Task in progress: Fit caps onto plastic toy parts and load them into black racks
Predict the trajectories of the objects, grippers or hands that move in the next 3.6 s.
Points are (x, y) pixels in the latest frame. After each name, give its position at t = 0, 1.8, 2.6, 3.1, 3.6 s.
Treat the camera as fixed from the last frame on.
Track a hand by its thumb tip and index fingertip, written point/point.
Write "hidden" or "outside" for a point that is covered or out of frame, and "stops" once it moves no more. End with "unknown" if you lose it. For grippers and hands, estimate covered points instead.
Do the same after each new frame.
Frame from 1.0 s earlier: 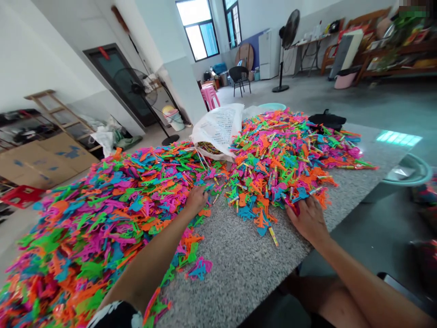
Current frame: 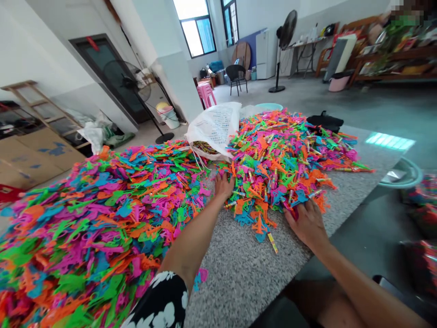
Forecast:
left hand: (233, 177)/(227, 173) (189, 215)/(194, 207) (223, 229)/(220, 201) (199, 204)/(201, 190) (176, 195)/(176, 193)

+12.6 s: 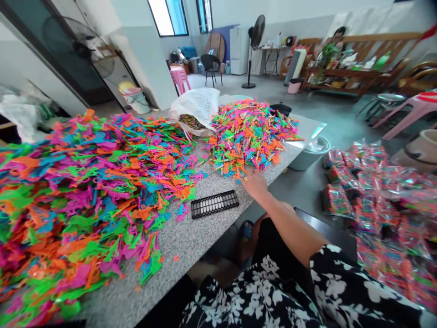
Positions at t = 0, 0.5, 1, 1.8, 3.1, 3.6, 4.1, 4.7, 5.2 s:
black slotted plastic rack: (214, 204) (214, 204) (212, 210) (213, 219) (219, 216) (220, 214) (220, 215) (220, 214) (224, 206)
blue and orange toy with yellow cap: hidden (238, 185) (222, 214) (239, 189) (222, 187) (220, 187) (220, 187) (219, 186) (225, 175)
orange toy with yellow cap: hidden hidden (191, 188) (187, 185) (202, 185) (203, 187) (202, 187) (207, 186) (213, 179)
right hand: (239, 179)/(243, 175) (240, 189)/(241, 189) (230, 217)/(232, 218) (237, 194)/(237, 199) (222, 191)/(225, 191) (221, 192)/(224, 188) (221, 192)/(224, 188) (220, 191)/(223, 187) (231, 179)/(231, 178)

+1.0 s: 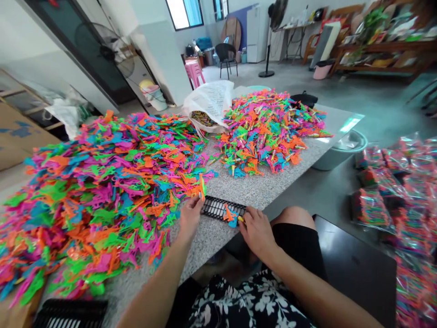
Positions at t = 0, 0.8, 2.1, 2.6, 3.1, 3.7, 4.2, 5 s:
black slotted plastic rack: (223, 210) (223, 221) (229, 217) (230, 216) (230, 217) (230, 216) (235, 208) (242, 202)
blue and orange toy with yellow cap: (232, 218) (251, 194) (233, 187) (231, 188) (231, 187) (230, 186) (236, 175) hidden
orange toy with yellow cap: (200, 190) (196, 186) (212, 186) (213, 187) (211, 188) (217, 187) (224, 180) (230, 175)
left hand: (204, 197)/(202, 195) (211, 192)/(209, 194) (221, 193)/(215, 194) (220, 195)/(215, 196) (220, 194)/(215, 196) (221, 194)/(217, 196) (224, 188)/(221, 189) (230, 168)/(234, 165)
right hand: (241, 221)/(242, 221) (248, 199)/(248, 203) (233, 192)/(237, 191) (232, 193)/(235, 188) (232, 193)/(235, 189) (231, 191)/(234, 187) (243, 179)/(243, 178) (251, 159)/(250, 161)

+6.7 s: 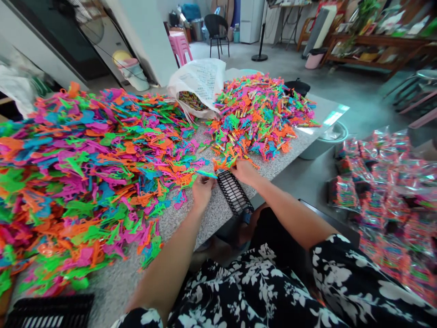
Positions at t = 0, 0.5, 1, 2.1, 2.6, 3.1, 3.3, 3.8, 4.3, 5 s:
blue toy gun with cap: (206, 173) (206, 174) (209, 172) (216, 168) (215, 166) stops
green toy gun with cap: hidden hidden hidden hidden hidden hidden hidden hidden (205, 148) (191, 154)
left hand: (213, 178)/(210, 179) (215, 176)/(212, 176) (216, 175)/(214, 176) (216, 172)/(212, 173) (217, 170)/(212, 171) (217, 170)/(212, 171) (217, 169)/(212, 170) (218, 170)/(213, 169) (206, 150)/(205, 147) (196, 161)/(196, 165)
right hand: (231, 168)/(233, 166) (229, 168)/(231, 166) (229, 169)/(231, 166) (228, 166)/(229, 165) (230, 167)/(230, 169) (228, 165)/(230, 167) (228, 165)/(230, 166) (229, 168)/(231, 163) (244, 167)/(244, 164) (230, 169)/(233, 166)

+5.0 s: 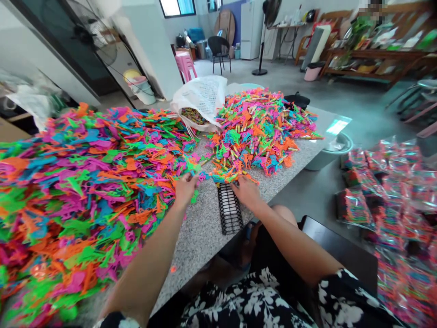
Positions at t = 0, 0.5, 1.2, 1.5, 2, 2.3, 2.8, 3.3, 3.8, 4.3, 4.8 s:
green toy gun with cap: (193, 169) (210, 184) (221, 180) (220, 176) (222, 178) (222, 178) (222, 178) (222, 178) hidden hidden hidden
orange toy gun with yellow-green cap: (246, 179) (245, 177) (245, 177) (246, 177) (256, 189) (240, 189) (253, 178) (241, 179) (230, 179) stops
blue toy gun with cap: hidden hidden hidden hidden hidden hidden (203, 162) (224, 162) (212, 158) (203, 184) (204, 180)
left hand: (197, 175)/(197, 179) (218, 188)/(215, 189) (221, 187)/(217, 188) (220, 186)/(217, 188) (231, 201)/(231, 190) (235, 202)/(238, 196) (207, 168)/(208, 169) (229, 162)/(223, 165) (216, 164)/(212, 167) (212, 193)/(210, 194) (212, 189)/(210, 191)
right hand: (232, 184)/(235, 180) (233, 184)/(236, 183) (234, 183)/(238, 182) (236, 184)/(238, 182) (260, 197)/(264, 199) (255, 211)/(241, 202) (243, 186)/(240, 188) unknown

